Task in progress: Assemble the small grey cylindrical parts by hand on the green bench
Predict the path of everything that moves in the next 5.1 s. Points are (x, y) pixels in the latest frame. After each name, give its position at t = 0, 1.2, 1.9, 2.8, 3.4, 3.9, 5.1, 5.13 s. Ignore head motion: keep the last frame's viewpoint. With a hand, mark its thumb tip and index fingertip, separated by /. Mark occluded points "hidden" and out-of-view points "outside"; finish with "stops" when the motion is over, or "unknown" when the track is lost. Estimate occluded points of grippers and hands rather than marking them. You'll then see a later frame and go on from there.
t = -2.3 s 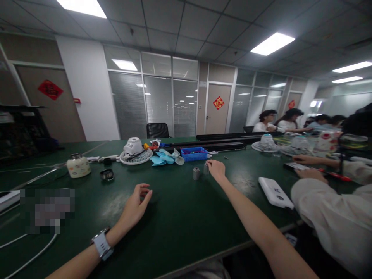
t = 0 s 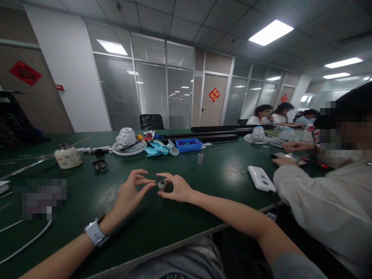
grey metal cylinder: (164, 186) (190, 160) stops
grey metal cylinder: (201, 159) (201, 159) (201, 159) hidden hidden (200, 159) (163, 189) (163, 189)
small black screw: (157, 184) hidden (151, 191) (189, 156) (189, 156) hidden hidden hidden
left hand: (154, 184)/(147, 174) (152, 185)/(149, 179) (147, 178)/(143, 175) (149, 180)/(144, 176) (149, 181)/(145, 177) (149, 182)/(145, 177) (156, 187)/(157, 185) (155, 186)/(156, 184)
right hand: (159, 196)/(156, 175) (187, 160)/(188, 155) (153, 196)/(150, 193) (190, 156)/(188, 156) (191, 155)/(190, 155) (198, 159)/(202, 151) (158, 196)/(152, 174) (158, 196)/(152, 174)

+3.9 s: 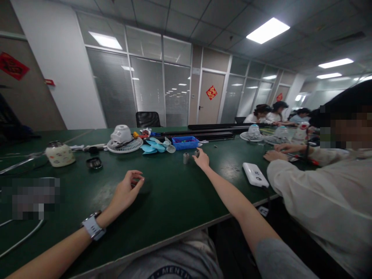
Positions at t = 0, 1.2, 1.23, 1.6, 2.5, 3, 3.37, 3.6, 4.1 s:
grey metal cylinder: (196, 156) (160, 186) (159, 185) (188, 152) (197, 158) stops
small black screw: hidden (155, 183) (155, 184) (152, 191) (150, 192) (175, 157) (197, 151) (197, 152) hidden
left hand: (145, 179)/(141, 174) (152, 184)/(153, 182) (151, 183)/(152, 181) (153, 188)/(152, 188) (135, 179)/(140, 178) (137, 179)/(141, 178) (139, 178)/(141, 178) (139, 178)/(141, 177) (137, 181)/(142, 180)
right hand: (195, 156)/(198, 148) (155, 193)/(148, 171) (154, 193)/(148, 171) (181, 156)/(188, 140) (156, 183)/(154, 178) (176, 157)/(176, 157) (199, 150)/(199, 151) (199, 150)/(199, 150) (194, 150)/(194, 149)

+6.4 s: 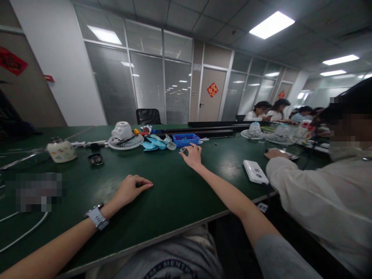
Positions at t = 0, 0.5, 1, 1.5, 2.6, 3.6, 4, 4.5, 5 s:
grey metal cylinder: (197, 155) (197, 155) (197, 155) (197, 155) hidden hidden (195, 153) (176, 158) (157, 182)
small black screw: (152, 186) (150, 185) (148, 184) (150, 186) (184, 150) (184, 150) hidden hidden hidden
left hand: (152, 185)/(152, 185) (145, 173)/(143, 173) (139, 170)/(135, 178) (139, 172)/(137, 178) (139, 175)/(140, 173) (141, 176)/(141, 174) (141, 177)/(142, 175) (148, 177)/(147, 174) (154, 179)/(153, 172)
right hand: (180, 152)/(183, 149) (179, 154)/(183, 148) (150, 185)/(149, 181) (152, 187)/(151, 184) (186, 149)/(185, 149) (185, 149)/(184, 150) (192, 152)/(194, 146) (172, 163)/(173, 148) (148, 193)/(147, 165)

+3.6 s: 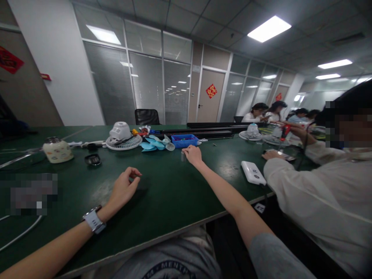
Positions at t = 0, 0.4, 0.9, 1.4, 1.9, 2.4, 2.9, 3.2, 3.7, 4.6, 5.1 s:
grey metal cylinder: hidden (194, 154) (174, 158) (155, 183) (150, 185) (185, 150) (192, 155) stops
small black screw: hidden hidden hidden hidden (146, 177) (148, 187) (147, 186) (145, 186) (146, 190) (194, 149) (193, 151)
left hand: (139, 177)/(140, 175) (139, 178)/(140, 176) (146, 177)/(146, 174) (152, 180)/(151, 173) (147, 177)/(143, 172) (149, 187)/(148, 179) (141, 174)/(146, 175) (134, 175)/(140, 177) (136, 176)/(142, 179) stops
right hand: (184, 150)/(183, 151) (190, 153)/(193, 147) (170, 164)/(172, 148) (147, 194)/(146, 166) (150, 193)/(149, 172) (180, 154)/(183, 146) (188, 156)/(192, 147) (150, 183)/(147, 178) (148, 190)/(147, 188) (196, 150)/(195, 146) (195, 151)/(193, 147)

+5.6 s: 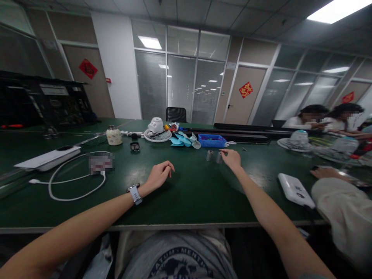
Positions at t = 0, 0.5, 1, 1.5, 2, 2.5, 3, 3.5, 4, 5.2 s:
grey metal cylinder: (210, 156) (209, 156) (190, 168) (180, 174) (190, 172) (211, 155) stops
small black screw: hidden hidden hidden (180, 170) (176, 180) (174, 179) (173, 178) (189, 162) (211, 149) hidden
left hand: (170, 167)/(173, 171) (170, 168)/(173, 171) (178, 171)/(179, 166) (179, 168)/(177, 167) (178, 180)/(175, 174) (178, 177)/(175, 171) (169, 162)/(171, 159) (169, 163)/(171, 160) (170, 164)/(172, 163) (170, 166)/(173, 164)
right hand: (222, 152)/(220, 150) (209, 153)/(214, 151) (189, 171)/(191, 163) (177, 181)/(181, 171) (186, 171)/(194, 169) (209, 149)/(214, 150) (179, 173)/(177, 167) (191, 161)/(190, 161) (214, 148)/(212, 149) (215, 157)/(220, 149)

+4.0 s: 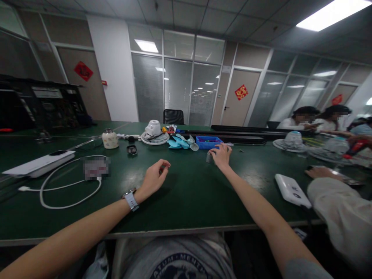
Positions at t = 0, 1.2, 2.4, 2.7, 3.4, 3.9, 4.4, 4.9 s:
grey metal cylinder: hidden (219, 159) (180, 179) (184, 179) (219, 158) stops
small black screw: hidden hidden (176, 168) (175, 180) (171, 180) (168, 181) (196, 155) (219, 152)
left hand: (168, 168)/(170, 166) (169, 170)/(171, 167) (177, 169)/(172, 165) (175, 179)/(172, 175) (173, 171)/(171, 169) (170, 167)/(166, 164) stops
right hand: (212, 150)/(210, 151) (213, 159)/(218, 151) (176, 186)/(175, 165) (179, 185)/(177, 166) (215, 159)/(220, 150) (173, 185)/(170, 180) (200, 159)/(196, 156) (222, 153)/(219, 150)

